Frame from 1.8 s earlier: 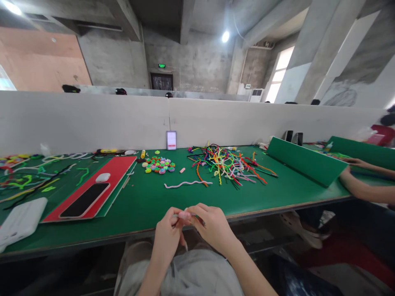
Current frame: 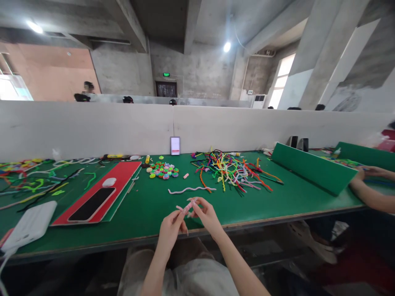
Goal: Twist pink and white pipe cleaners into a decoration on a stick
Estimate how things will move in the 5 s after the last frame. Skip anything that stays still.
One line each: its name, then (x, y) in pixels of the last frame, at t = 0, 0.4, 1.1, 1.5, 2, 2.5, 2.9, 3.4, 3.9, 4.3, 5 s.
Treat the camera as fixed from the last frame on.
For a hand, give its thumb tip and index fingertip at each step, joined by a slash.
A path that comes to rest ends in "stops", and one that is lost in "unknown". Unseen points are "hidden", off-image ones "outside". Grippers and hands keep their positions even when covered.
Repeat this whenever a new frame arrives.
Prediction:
white stick wrapped with pink pipe cleaner: (187, 209) (192, 192) (193, 192) (194, 193) stops
left hand: (185, 211)/(190, 214) (192, 191)/(193, 195) (192, 193)/(192, 192) (194, 195)/(194, 193) (193, 195)/(193, 191) (194, 195)/(196, 192) (197, 200)/(198, 195) (192, 196)/(193, 192) (194, 198)/(195, 195) (193, 196)/(194, 196) (193, 195)/(195, 195)
right hand: (193, 204)/(190, 202) (196, 187)/(193, 190) (198, 188)/(196, 193) (201, 188)/(199, 195) (202, 188)/(198, 191) (205, 187)/(200, 194) (205, 187)/(201, 195) (203, 187)/(198, 187) (204, 187)/(200, 193) stops

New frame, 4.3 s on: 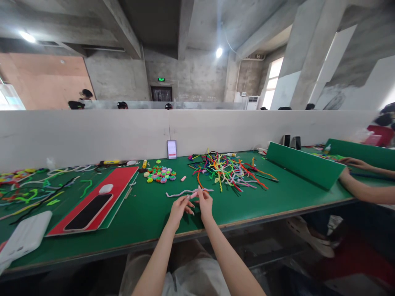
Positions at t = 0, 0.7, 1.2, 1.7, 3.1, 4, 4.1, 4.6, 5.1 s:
left hand: (190, 198)/(192, 198) (190, 197)/(193, 197) (192, 198)/(195, 198) (192, 198)/(195, 195) (190, 198)/(193, 205) stops

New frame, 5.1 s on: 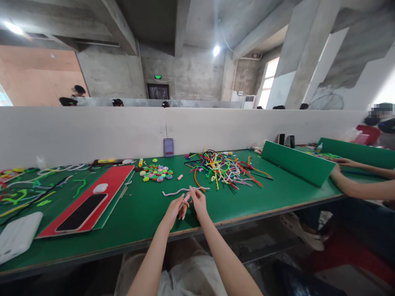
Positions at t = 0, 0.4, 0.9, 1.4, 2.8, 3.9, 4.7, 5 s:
left hand: (184, 194)/(188, 205) (186, 196)/(187, 205) (188, 197)/(188, 207) (189, 198)/(188, 207) (193, 203)/(193, 206) (191, 201)/(191, 207) (188, 196)/(187, 205) (186, 196)/(186, 204)
right hand: (191, 189)/(189, 196) (191, 189)/(190, 197) (191, 189)/(191, 199) (191, 189)/(191, 199) (200, 188)/(193, 192) (189, 191)/(185, 198) (191, 190)/(187, 187) (192, 189)/(186, 188)

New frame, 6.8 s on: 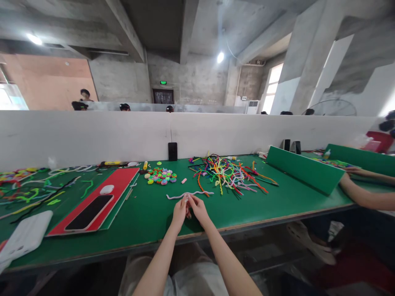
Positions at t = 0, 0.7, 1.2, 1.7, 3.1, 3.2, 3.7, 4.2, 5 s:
left hand: (186, 195)/(190, 204) (192, 197)/(192, 197) (193, 197)/(192, 197) (193, 197)/(190, 195) (194, 197)/(192, 193) stops
right hand: (189, 198)/(184, 196) (195, 197)/(190, 199) (196, 197)/(190, 199) (197, 197)/(191, 198) (195, 196)/(191, 199) (196, 196)/(191, 198) (195, 196)/(191, 198) (195, 198)/(195, 203) (195, 196)/(194, 202)

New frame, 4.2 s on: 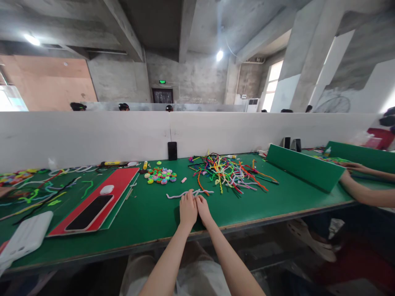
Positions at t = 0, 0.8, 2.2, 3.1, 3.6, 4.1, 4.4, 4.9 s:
white stick wrapped with pink pipe cleaner: hidden hidden (189, 184) (180, 179) stops
left hand: (193, 198)/(194, 191) (193, 198)/(195, 192) (188, 186)/(190, 180) (179, 179)/(182, 173) (177, 179)/(180, 177) (178, 175)/(180, 176) (178, 176)/(180, 176) (177, 178)/(179, 179)
right hand: (195, 197)/(195, 202) (195, 195)/(194, 201) (189, 181)/(189, 186) (182, 176)/(184, 176) (181, 180)/(179, 184) (181, 180)/(179, 187) stops

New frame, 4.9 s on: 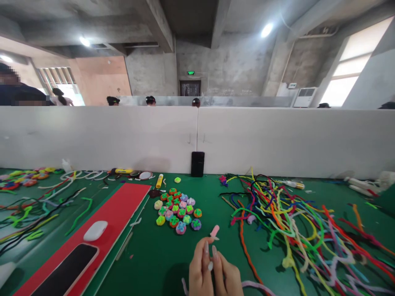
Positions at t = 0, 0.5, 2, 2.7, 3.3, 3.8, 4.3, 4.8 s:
left hand: (206, 249)/(208, 241) (204, 248)/(207, 238) (203, 254)/(212, 245) (205, 253)/(213, 246) (204, 253)/(213, 245) (205, 252)/(213, 244) (206, 245)/(212, 237) (211, 236)/(210, 245)
right hand: (212, 261)/(203, 269) (213, 260)/(204, 266) (210, 259)/(202, 263) (210, 260)/(202, 257) (208, 260)/(201, 257) (210, 256)/(201, 257) (214, 252)/(208, 245) (211, 246)/(203, 258)

